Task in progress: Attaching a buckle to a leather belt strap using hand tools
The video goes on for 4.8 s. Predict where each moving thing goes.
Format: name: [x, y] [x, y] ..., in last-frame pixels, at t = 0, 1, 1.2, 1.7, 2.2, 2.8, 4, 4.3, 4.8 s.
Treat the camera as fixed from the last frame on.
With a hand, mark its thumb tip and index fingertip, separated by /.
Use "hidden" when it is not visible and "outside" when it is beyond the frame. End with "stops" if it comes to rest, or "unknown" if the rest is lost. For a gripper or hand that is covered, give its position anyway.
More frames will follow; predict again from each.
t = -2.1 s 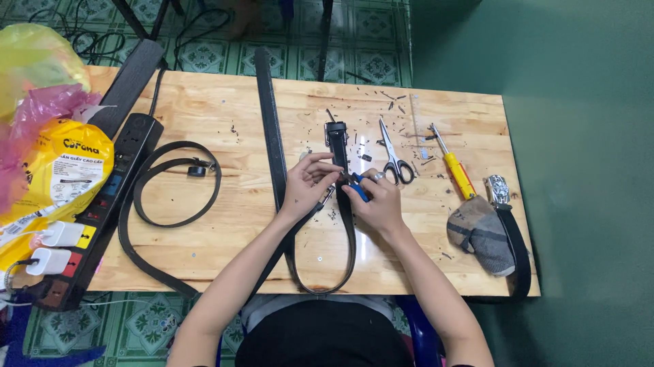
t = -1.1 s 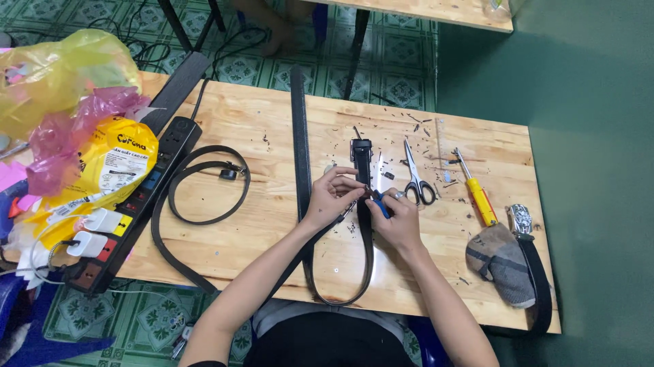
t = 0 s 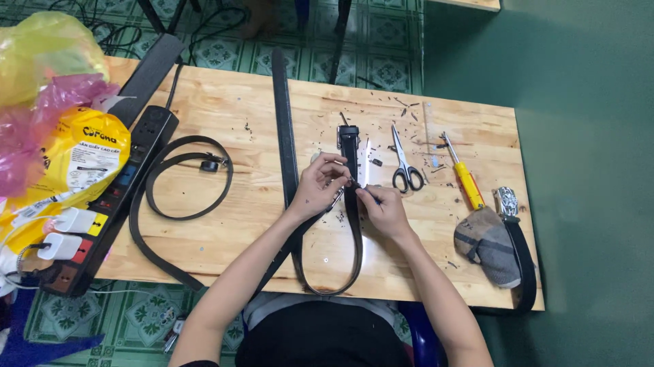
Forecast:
left hand: [347, 177]/[347, 159] [353, 181]/[348, 162] [352, 179]/[348, 161] [335, 163]/[333, 153] [331, 170]/[342, 168] [350, 182]/[345, 165] [336, 173]/[333, 159] [339, 176]/[340, 161] [345, 180]/[342, 161]
right hand: [358, 189]/[370, 209] [356, 190]/[372, 206] [356, 190]/[372, 202] [353, 191]/[373, 196] [356, 191]/[369, 191] stops

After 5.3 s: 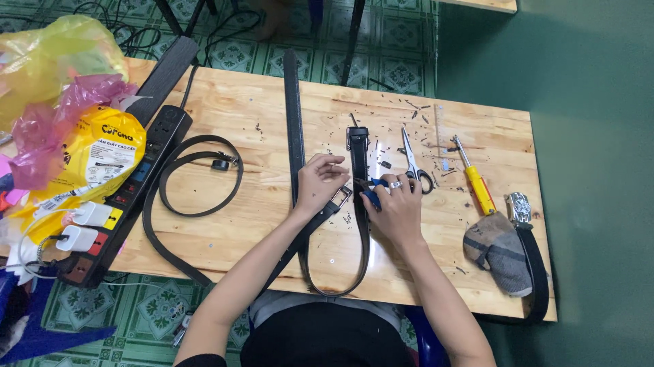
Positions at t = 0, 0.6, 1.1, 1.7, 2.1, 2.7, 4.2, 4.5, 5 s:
left hand: [347, 177]/[343, 160] [354, 176]/[351, 161] [356, 176]/[357, 169] stops
right hand: [364, 194]/[376, 193] [364, 190]/[377, 194] [363, 190]/[377, 193] [364, 190]/[376, 195] [363, 192]/[376, 197] [363, 193]/[380, 201] [362, 190]/[378, 198] [362, 191]/[377, 199] [362, 192]/[381, 208]

